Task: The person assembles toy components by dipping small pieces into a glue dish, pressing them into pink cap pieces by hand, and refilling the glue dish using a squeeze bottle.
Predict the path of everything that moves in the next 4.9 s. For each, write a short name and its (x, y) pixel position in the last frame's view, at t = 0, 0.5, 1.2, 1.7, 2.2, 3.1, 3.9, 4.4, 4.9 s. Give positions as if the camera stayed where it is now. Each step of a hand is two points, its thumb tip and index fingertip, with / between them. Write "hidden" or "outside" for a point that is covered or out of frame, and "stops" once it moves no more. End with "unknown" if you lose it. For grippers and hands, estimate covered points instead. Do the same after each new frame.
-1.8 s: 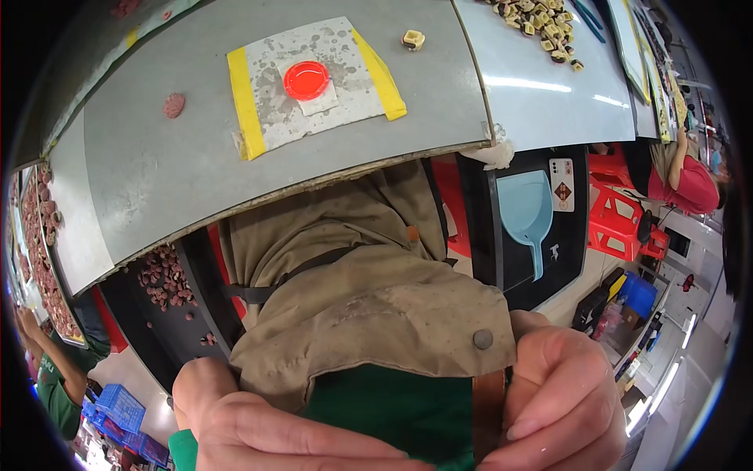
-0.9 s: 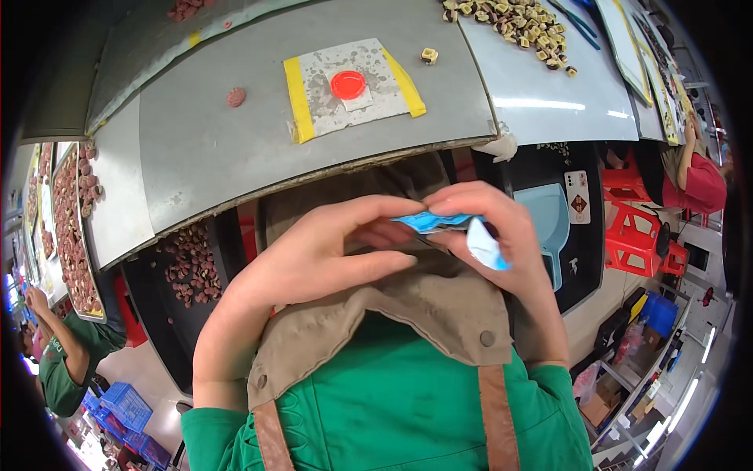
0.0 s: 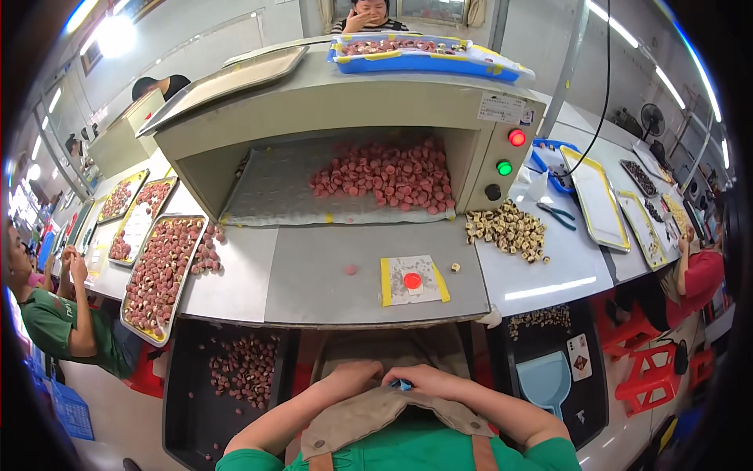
left hand: (377, 384)/(378, 375) (375, 370)/(381, 364) (395, 370)/(407, 354) (364, 367)/(366, 363) (348, 248)/(342, 245) (425, 291)/(421, 302) (417, 322)/(426, 308) (328, 306)/(326, 284) (310, 273)/(332, 250)
right hand: (394, 396)/(384, 385) (380, 388)/(368, 379) (412, 392)/(402, 388) (510, 284)/(507, 278) (461, 273)/(461, 267) (456, 254)/(459, 247) (446, 262)/(454, 254) (459, 273)/(463, 263) (457, 277)/(458, 264)

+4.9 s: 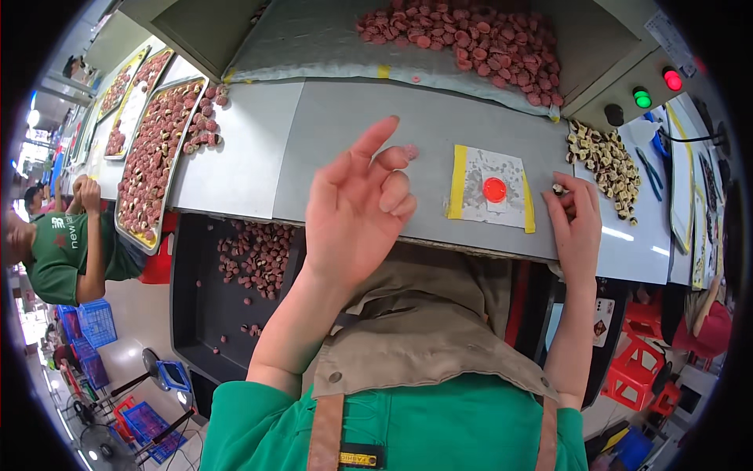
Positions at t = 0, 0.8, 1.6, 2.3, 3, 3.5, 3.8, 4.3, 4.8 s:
pink ribbed cap: (409, 153) (416, 163) (467, 185) (473, 183) (481, 190) (484, 200) (487, 213) (487, 219) (482, 214)
cream and brown toy piece: (558, 188) (560, 190) (559, 188) (500, 189) (513, 188) (492, 196) (494, 213) (499, 219) (484, 209)
left hand: (346, 154)/(390, 117) (436, 169)/(440, 149) (456, 170)/(470, 149) (458, 168)/(472, 150) (462, 169)/(481, 160) (477, 188)/(488, 162) (481, 195)/(484, 150) (494, 199)/(500, 162) (494, 186)/(508, 170)
right hand: (552, 198)/(558, 181) (568, 203)/(574, 185) (564, 193)/(566, 181) (509, 194)/(506, 179) (516, 189)/(513, 174) (489, 210)/(499, 180) (482, 225)/(498, 182) (484, 231)/(502, 201) (491, 226)/(506, 199)

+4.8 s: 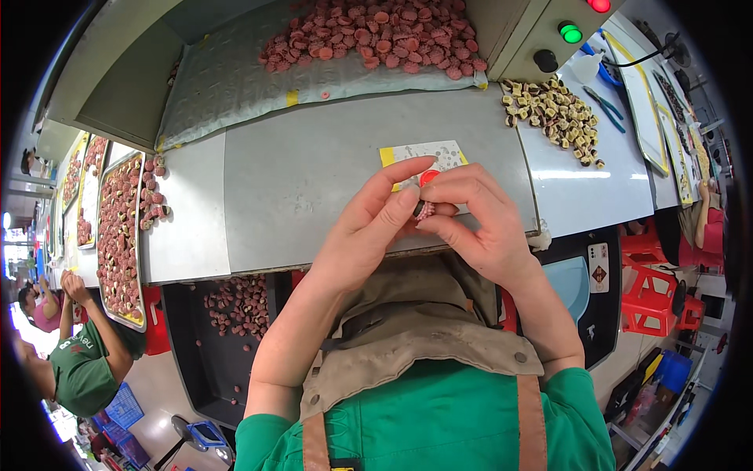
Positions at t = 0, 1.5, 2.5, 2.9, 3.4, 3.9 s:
cream and brown toy piece: hidden (507, 131) (503, 141) (504, 143) (493, 148) (491, 148)
left hand: (410, 187)/(428, 163) (128, 296)/(113, 298) (307, 67)/(306, 60) (290, 66)/(293, 55) (366, 170)/(381, 147) (368, 170)/(390, 152)
right hand: (425, 227)/(428, 196) (515, 137)/(513, 125) (508, 154)/(507, 126) (509, 154)/(507, 137) (502, 158)/(496, 140) (498, 158)/(497, 145)

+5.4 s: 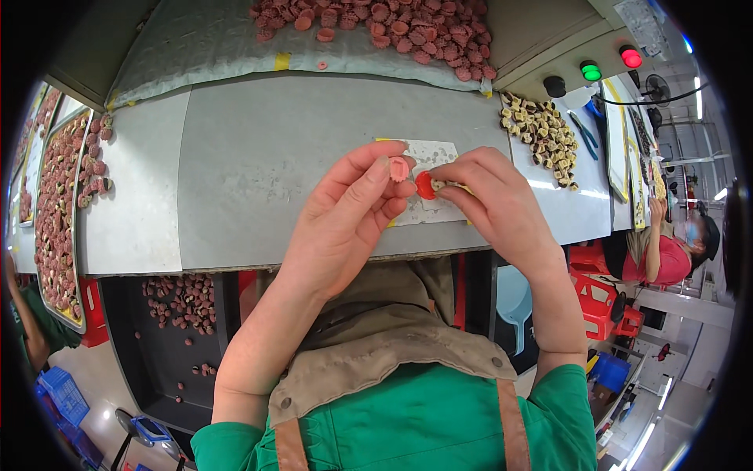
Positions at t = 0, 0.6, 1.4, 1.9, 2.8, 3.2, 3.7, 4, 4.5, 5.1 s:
pink ribbed cap: (399, 168) (405, 170) (424, 180) (440, 204) (446, 203) hidden hidden hidden hidden hidden
cream and brown toy piece: (437, 184) (431, 184) (435, 181) (447, 211) (437, 202) hidden hidden hidden hidden hidden
left hand: (373, 163)/(394, 144) (381, 168)/(398, 143) (410, 188)/(419, 166) (427, 198)/(419, 146) (436, 184)/(444, 159) (396, 226)/(401, 190) (66, 303)/(63, 301) (63, 274)/(58, 271) (331, 39)/(325, 26) (410, 168)/(420, 144)
right hand: (452, 190)/(447, 174) (442, 192)/(438, 176) (434, 195)/(442, 172) (427, 233)/(437, 192) (443, 220)/(461, 186) (484, 195)/(481, 168) (526, 147)/(525, 135) (533, 153)/(534, 139) (534, 166)/(536, 145) (508, 179)/(509, 153)

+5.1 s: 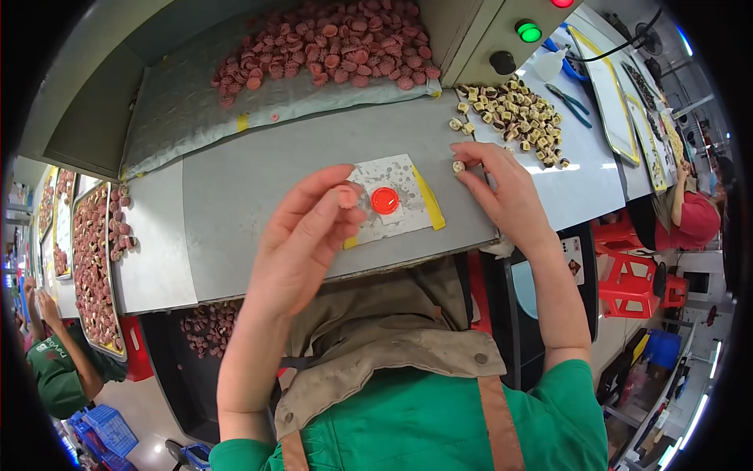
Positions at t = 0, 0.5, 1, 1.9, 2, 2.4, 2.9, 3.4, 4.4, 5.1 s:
pink ribbed cap: (347, 198) (347, 198) (338, 200) (341, 202) (341, 203) (342, 204) (341, 203) (339, 201) (329, 202) (331, 196)
cream and brown toy piece: (459, 167) (457, 160) hidden hidden hidden hidden hidden hidden hidden (394, 189)
left hand: (326, 197)/(344, 171) (330, 207)/(343, 177) (330, 208)/(342, 170) (326, 212)/(342, 175) stops
right hand: (466, 176)/(459, 150) (461, 170)/(466, 163) (469, 175)/(466, 168) (474, 176)/(471, 170) (475, 179)/(471, 172) (472, 176)/(473, 170) (469, 174)/(472, 168) (474, 175)/(471, 170) (458, 174)/(459, 166) (410, 192)/(405, 177)

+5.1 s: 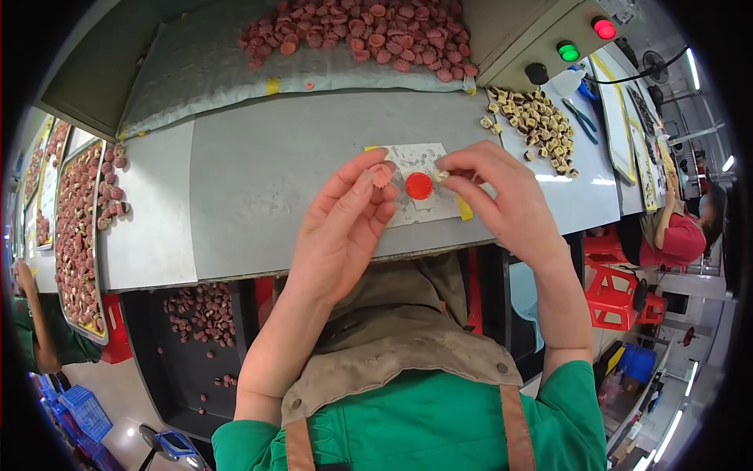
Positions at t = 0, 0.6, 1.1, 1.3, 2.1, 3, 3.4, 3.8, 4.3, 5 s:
cream and brown toy piece: (441, 177) (422, 186) (403, 181) (409, 179) (528, 255) (556, 337) (534, 313) hidden hidden hidden
left hand: (360, 178)/(375, 152) (371, 187)/(382, 160) (383, 186)/(397, 165) (383, 188)/(384, 163) (501, 252)/(505, 208) (564, 345)/(566, 295) (531, 312)/(535, 259) (493, 279)/(497, 267) (487, 258)/(486, 254) (482, 255)/(480, 250)
right hand: (458, 181)/(453, 167) (436, 192)/(431, 180) (424, 189)/(416, 169) (420, 198)/(420, 180) (552, 290)/(552, 266) (546, 356)/(552, 343) (529, 338)/(541, 327) (498, 330)/(516, 307) (284, 356)/(273, 350) (303, 376)/(288, 363)

